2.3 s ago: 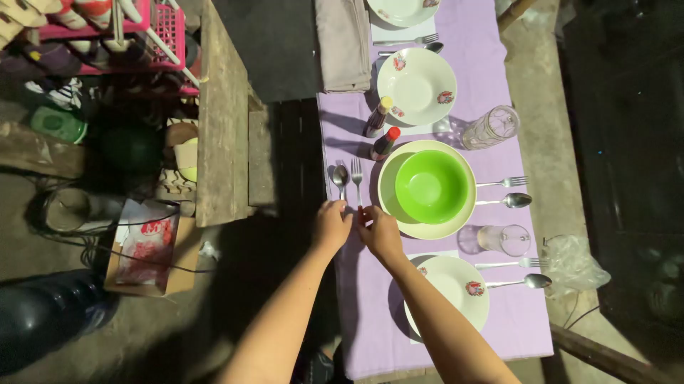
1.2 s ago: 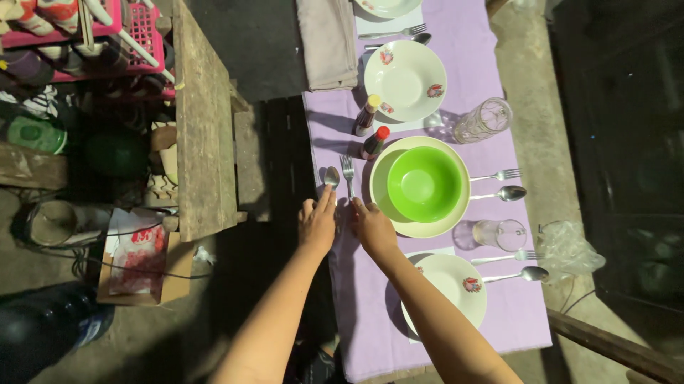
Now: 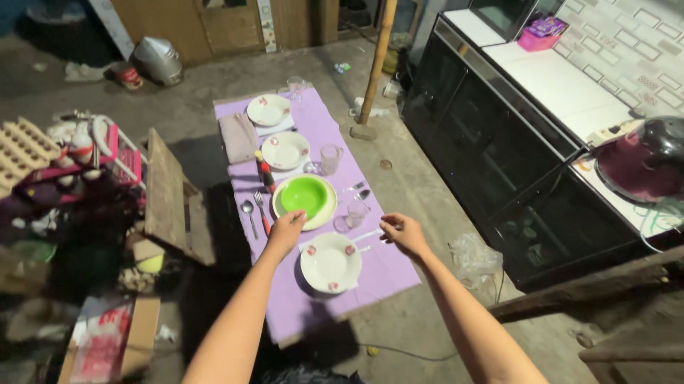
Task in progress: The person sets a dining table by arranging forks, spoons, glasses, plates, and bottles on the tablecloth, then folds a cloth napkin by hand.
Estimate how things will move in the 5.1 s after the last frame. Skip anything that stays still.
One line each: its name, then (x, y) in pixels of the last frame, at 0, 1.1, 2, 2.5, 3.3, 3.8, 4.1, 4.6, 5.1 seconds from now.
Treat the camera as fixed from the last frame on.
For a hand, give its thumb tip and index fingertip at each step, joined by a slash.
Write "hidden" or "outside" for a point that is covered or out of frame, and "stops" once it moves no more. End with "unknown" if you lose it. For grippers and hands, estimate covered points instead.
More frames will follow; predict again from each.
steel fork: (367, 235) (367, 235) (367, 214) (372, 207) (316, 214) (267, 226) (234, 244) (237, 256) (258, 269)
left hand: (304, 216)/(302, 212) (344, 224)/(343, 222) (368, 212)/(363, 208) (369, 211)/(366, 203) (319, 212)/(316, 212) (255, 208)/(254, 210) (213, 202)/(212, 205) (221, 236)/(219, 227) (253, 276)/(248, 263)
right hand: (382, 224)/(382, 220) (406, 232)/(405, 232) (381, 202)/(383, 204) (386, 193)/(387, 194) (334, 214)/(329, 219) (281, 250)/(284, 251) (233, 274)/(228, 266) (219, 283)/(222, 278) (253, 282)/(254, 272)

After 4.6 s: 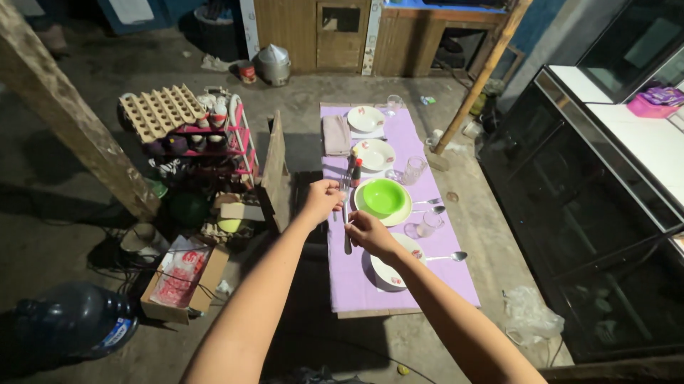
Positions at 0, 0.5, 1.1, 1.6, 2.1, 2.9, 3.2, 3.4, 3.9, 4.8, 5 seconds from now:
steel fork: (346, 215) (345, 243) (345, 240) (346, 242) (360, 246) (347, 258) stops
left hand: (343, 193)/(341, 187) (346, 240)/(342, 230) (345, 230)/(345, 222) (346, 229)/(346, 224) (360, 232)/(361, 225) (362, 232)/(362, 227) (394, 227)/(395, 223) (416, 237)/(417, 234) (440, 240)/(440, 238) (453, 253)/(450, 249) (451, 254)/(451, 247)
right hand: (345, 225)/(345, 223) (349, 244)/(350, 237) (350, 228)/(349, 222) (352, 229)/(350, 223) (364, 231)/(362, 225) (376, 236)/(376, 228) (416, 236)/(418, 231) (443, 246)/(444, 243) (478, 255)/(477, 255) (467, 250)/(469, 250) (470, 247)/(471, 249)

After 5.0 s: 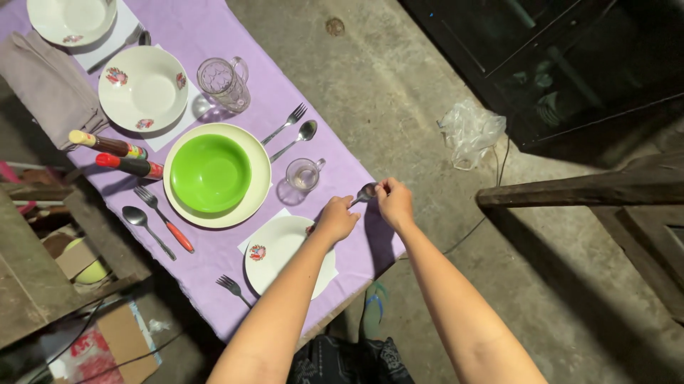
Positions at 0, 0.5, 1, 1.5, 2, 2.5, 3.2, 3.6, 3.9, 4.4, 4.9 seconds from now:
long steel spoon: (357, 199) (388, 211) (410, 233) outside outside outside outside outside (177, 364) (190, 313) (198, 302)
left hand: (358, 215)/(353, 197) (396, 197)/(392, 201) (422, 249)/(412, 246) outside outside outside outside outside outside (162, 350)/(153, 335) (168, 336)/(160, 324)
right hand: (379, 186)/(382, 188) (425, 172)/(429, 169) outside/(426, 382) outside outside outside outside outside outside (158, 366)/(149, 346) (170, 345)/(156, 332)

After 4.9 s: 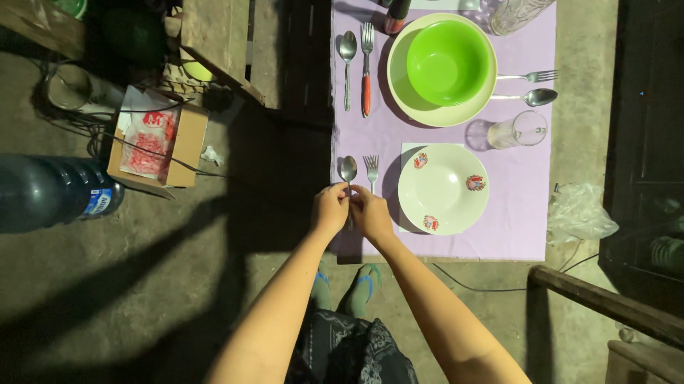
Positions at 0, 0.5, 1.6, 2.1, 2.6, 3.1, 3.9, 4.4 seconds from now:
steel fork: (372, 181) (372, 181) (369, 186) (368, 187) (357, 222) stops
long steel spoon: (349, 192) (352, 189) (347, 190) (348, 192) (336, 220) stops
left hand: (345, 196)/(346, 184) (347, 198)/(349, 185) (346, 219)/(348, 187) (346, 222)/(350, 189) (338, 215)/(330, 196) (341, 257)/(345, 245) outside outside/(532, 359)
right hand: (352, 203)/(352, 187) (353, 201)/(351, 189) (375, 217)/(366, 189) (375, 218)/(364, 190) (369, 254)/(373, 219) (481, 348)/(498, 320) outside outside

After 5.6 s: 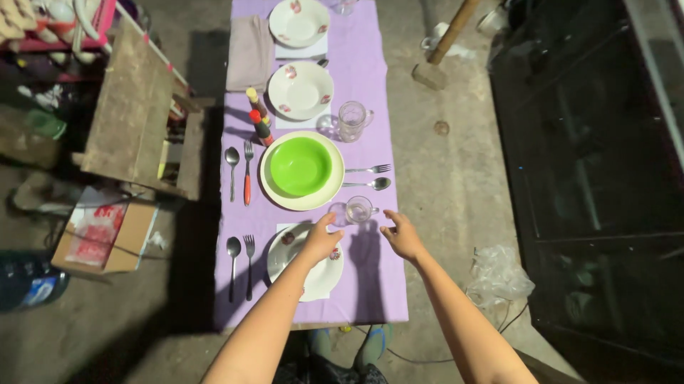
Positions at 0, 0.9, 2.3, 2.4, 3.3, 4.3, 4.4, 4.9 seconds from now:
small glass mug: (359, 210) (371, 208) (388, 305) (386, 301) (376, 275) (370, 299) stops
left hand: (341, 233)/(333, 214) (368, 229)/(361, 195) (385, 322)/(380, 289) (383, 317)/(378, 287) (364, 293)/(361, 266) (343, 292)/(337, 261) (347, 288)/(340, 255) (391, 299)/(375, 267)
right hand: (382, 227)/(385, 212) (376, 224)/(376, 229) (386, 329)/(392, 292) (382, 322)/(389, 287) (386, 290)/(389, 261) (472, 337)/(466, 312) (483, 333)/(479, 308) (539, 315)/(532, 294)

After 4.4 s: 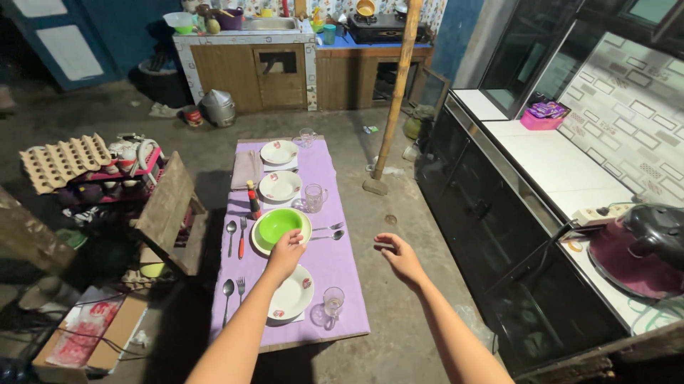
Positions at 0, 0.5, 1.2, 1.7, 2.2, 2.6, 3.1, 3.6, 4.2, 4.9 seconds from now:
left hand: (304, 247)/(299, 231) (329, 245)/(319, 231) (321, 238)/(311, 229) (314, 206)/(306, 201) (322, 183)/(313, 180) (332, 162)/(324, 159) (329, 147)/(322, 144) (328, 149)/(318, 150) (319, 146)/(303, 145) (302, 135)/(288, 141)
right hand: (384, 253)/(378, 239) (412, 238)/(406, 226) (392, 223)/(385, 216) (372, 194)/(366, 190) (375, 166)/(368, 162) (378, 142)/(372, 139) (363, 129)/(359, 128) (340, 139)/(337, 137) (321, 137)/(321, 140) (296, 130)/(302, 134)

